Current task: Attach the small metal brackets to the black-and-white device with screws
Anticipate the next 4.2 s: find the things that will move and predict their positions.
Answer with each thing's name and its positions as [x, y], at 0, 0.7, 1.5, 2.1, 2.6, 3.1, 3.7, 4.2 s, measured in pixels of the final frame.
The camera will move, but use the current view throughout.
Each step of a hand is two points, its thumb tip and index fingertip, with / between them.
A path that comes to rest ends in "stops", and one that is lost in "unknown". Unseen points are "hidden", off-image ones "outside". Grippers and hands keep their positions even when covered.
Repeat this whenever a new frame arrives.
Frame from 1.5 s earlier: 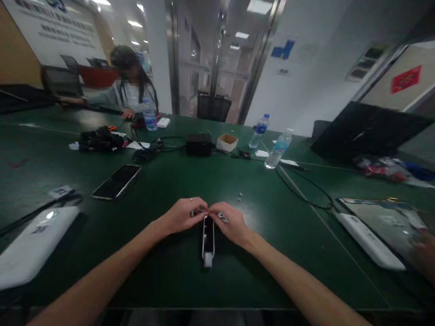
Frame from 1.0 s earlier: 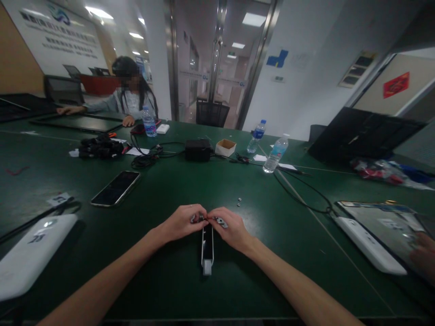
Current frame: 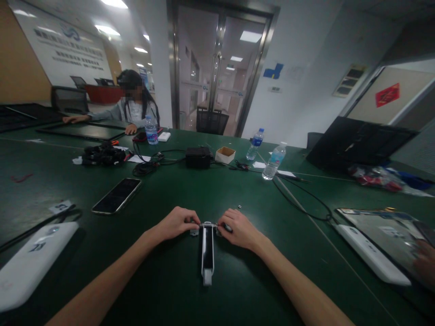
right hand: [220, 228]/[220, 229] [233, 216]/[231, 216] [221, 228]/[220, 228] stops

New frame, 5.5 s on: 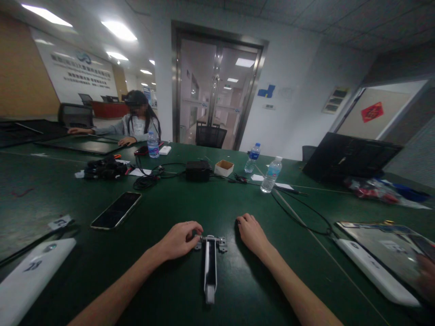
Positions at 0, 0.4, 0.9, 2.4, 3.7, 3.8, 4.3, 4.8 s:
small metal fastener: hidden [222, 229] [209, 238] hidden hidden hidden hidden hidden
left hand: [200, 239]/[202, 235] [202, 236]/[205, 234] [209, 243]/[209, 241] [200, 240]/[201, 240] [201, 239]/[202, 237] [201, 241]/[202, 237] [200, 240]/[203, 236] [201, 240]/[204, 234]
right hand: [240, 224]/[235, 223] [223, 230]/[220, 230] [212, 242]/[206, 241] [223, 243]/[221, 241] stops

